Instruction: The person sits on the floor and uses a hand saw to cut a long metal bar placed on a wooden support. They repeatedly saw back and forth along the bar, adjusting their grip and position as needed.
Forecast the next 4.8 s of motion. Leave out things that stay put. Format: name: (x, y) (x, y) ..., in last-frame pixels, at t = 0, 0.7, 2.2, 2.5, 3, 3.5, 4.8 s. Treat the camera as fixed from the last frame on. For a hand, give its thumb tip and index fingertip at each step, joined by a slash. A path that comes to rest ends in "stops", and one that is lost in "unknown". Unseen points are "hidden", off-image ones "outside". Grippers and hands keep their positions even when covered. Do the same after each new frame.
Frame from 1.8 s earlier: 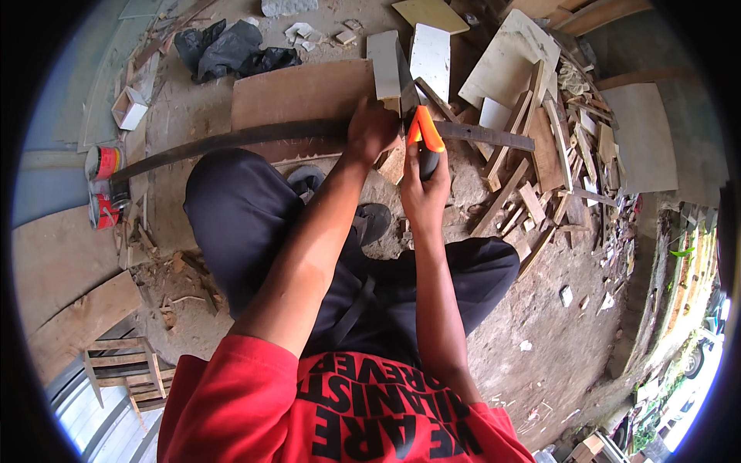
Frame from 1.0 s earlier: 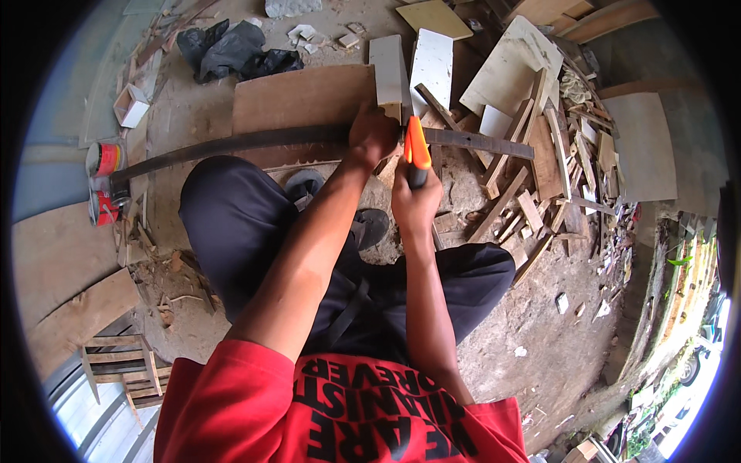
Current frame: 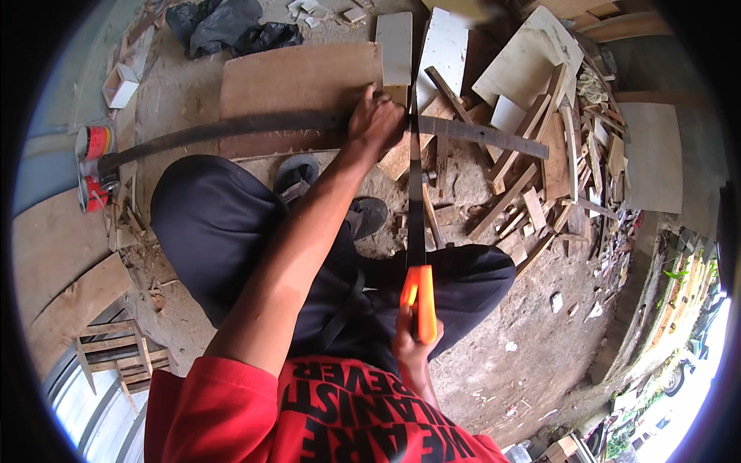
hand saw with orange handle: (417, 255) (414, 246) (424, 114) (412, 269) (420, 209) (426, 116) (420, 162)
right hand: (403, 306)/(403, 306) (406, 296)/(405, 295) (409, 159)/(411, 161) (403, 310)/(404, 317) (408, 257)/(406, 261) (414, 164)/(415, 175) (404, 215)/(406, 212)

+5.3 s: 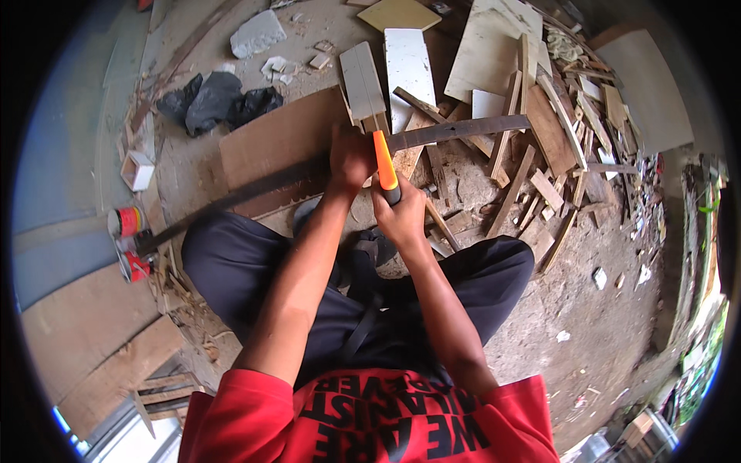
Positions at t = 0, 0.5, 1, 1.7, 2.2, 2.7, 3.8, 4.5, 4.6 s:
hand saw with orange handle: (380, 139) (469, 223) (451, 194) (450, 197) (448, 217) (425, 228) (405, 248) (405, 226) (410, 242)
long dark bar: (301, 172) (294, 172) (280, 178) (294, 178) (315, 187) (327, 180) (319, 176) stops
left hand: (374, 152)/(368, 149) (394, 153)/(367, 129) (367, 128)/(364, 133) (375, 156)/(366, 150) (379, 163)/(376, 165) (377, 159)/(379, 159) (377, 161)/(374, 162) (381, 160)/(378, 157) (381, 165)/(376, 161)
right hand: (380, 187)/(384, 184) (450, 259)/(457, 260) (443, 235)/(443, 229) (446, 235)/(443, 238) (437, 243)/(441, 251) (418, 255)/(422, 265) (395, 276)/(404, 283) (399, 258)/(403, 257) (403, 280)/(406, 278)

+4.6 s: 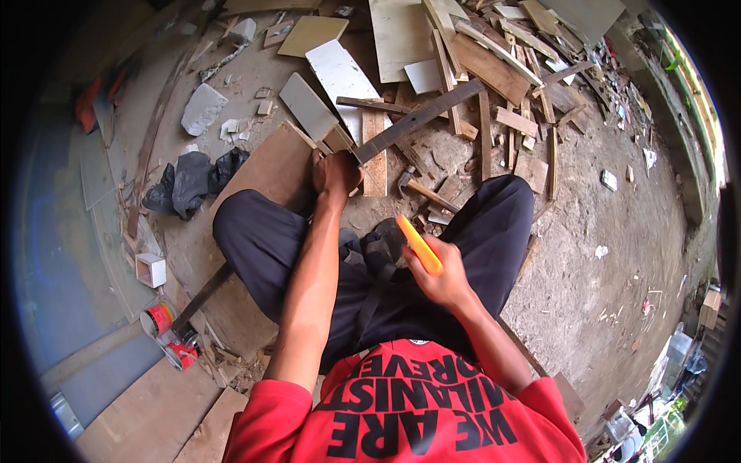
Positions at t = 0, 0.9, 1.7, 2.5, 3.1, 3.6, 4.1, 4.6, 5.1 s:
hand saw with orange handle: (402, 221) (431, 251) (428, 252) (431, 257) (403, 216) (332, 130) (427, 247) (385, 193) (339, 135)
left hand: (355, 169)/(349, 167) (358, 172)/(348, 170) (354, 169)/(351, 168) (363, 167)/(353, 168) (357, 166)/(351, 164) (352, 148)/(348, 145) (353, 165)/(353, 164) (350, 160)/(345, 157) (356, 156)/(354, 156)
right hand: (411, 258)/(413, 255) (442, 303)/(455, 287) (443, 298)/(453, 296) (446, 300)/(454, 297) (418, 258)/(427, 258) (339, 154)/(353, 152) (447, 287)/(450, 283) (404, 232)/(417, 236) (348, 159)/(364, 161)

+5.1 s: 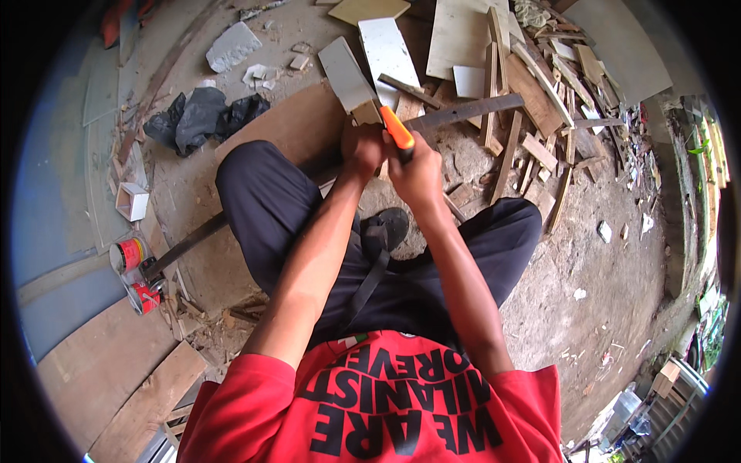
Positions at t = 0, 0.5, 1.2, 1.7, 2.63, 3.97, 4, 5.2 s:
hand saw with orange handle: (386, 112) (447, 254) (448, 264) (393, 132) (440, 234) (407, 154) (415, 169) (441, 241)
long dark bar: (325, 163) (322, 170) (318, 171) (317, 171) (311, 170) (325, 169) stops
left hand: (386, 138)/(382, 138) (380, 147)/(373, 143) (375, 143)/(372, 148) (380, 135)/(376, 135) (374, 142)/(367, 143) (379, 140)/(380, 144) (378, 140)/(380, 144) (370, 136)/(375, 145)
right hand: (388, 139)/(401, 145) (455, 298)/(463, 302) (447, 296)/(455, 300) (398, 172)/(408, 174) (445, 269)/(448, 274) (417, 204)/(422, 204) (425, 215)/(429, 216) (446, 287)/(449, 290)

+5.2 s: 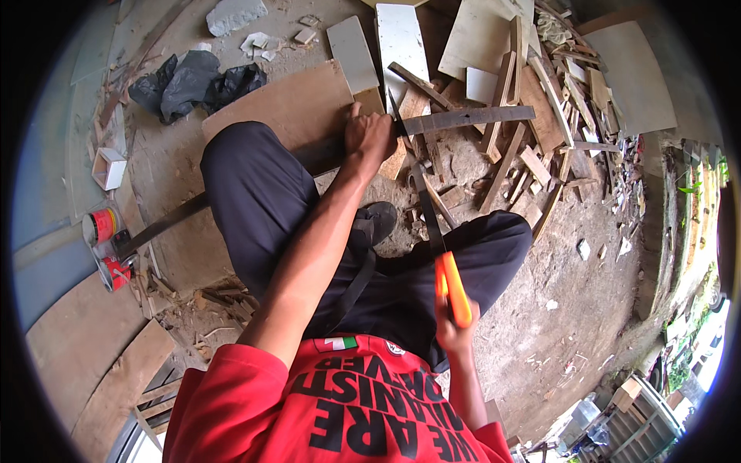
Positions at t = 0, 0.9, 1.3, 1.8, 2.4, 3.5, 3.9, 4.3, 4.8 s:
hand saw with orange handle: (439, 248) (449, 254) (409, 107) (429, 167) (448, 249) (414, 143) (428, 189) (411, 115) (424, 129)
left hand: (376, 124)/(379, 135) (385, 136)/(379, 135) (390, 127)/(387, 123) (382, 130)/(376, 131) (379, 132)/(374, 130) (383, 125)/(380, 127) (381, 135)/(375, 137) (398, 151)/(393, 146) (391, 148)/(387, 147)
right hand: (439, 296)/(440, 298) (448, 295)/(450, 301) (409, 152)/(412, 158) (434, 221)/(435, 226) (446, 299)/(448, 299) (418, 197)/(420, 193) (430, 246)/(432, 247) (403, 161)/(403, 168) (417, 181)/(416, 192)

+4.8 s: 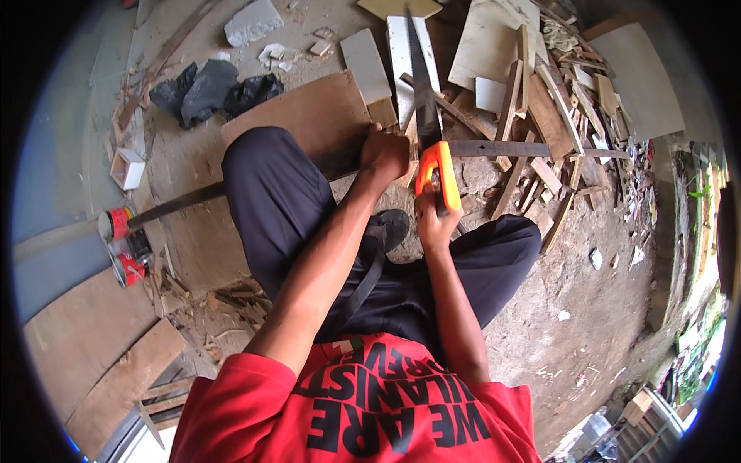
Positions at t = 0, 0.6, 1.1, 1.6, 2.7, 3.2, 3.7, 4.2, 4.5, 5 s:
hand saw with orange handle: (431, 137) (488, 168) (489, 167) (492, 170) (492, 170) (493, 169) (493, 167) (494, 168) (461, 174) (447, 173)
long dark bar: (342, 163) (381, 149) (396, 144) (406, 142) (404, 144) (406, 143) (407, 143) (406, 140) (406, 133) (409, 129)
left hand: (400, 156)/(397, 156) (399, 121)/(392, 121) (403, 130)/(399, 128) (413, 138)/(405, 137) (410, 160)/(402, 136) (412, 144)/(405, 132) (410, 139)/(400, 132) (403, 153)/(391, 144) (394, 153)/(386, 144) (398, 143)/(389, 135)
right hand: (425, 187)/(424, 197) (470, 211)/(465, 221) (472, 207)/(470, 214) (477, 208)/(476, 217) (479, 207)/(478, 218) (481, 208)/(477, 221) (482, 207)/(479, 218) (484, 208)/(480, 218) (451, 228)/(447, 230) (438, 224)/(436, 228)

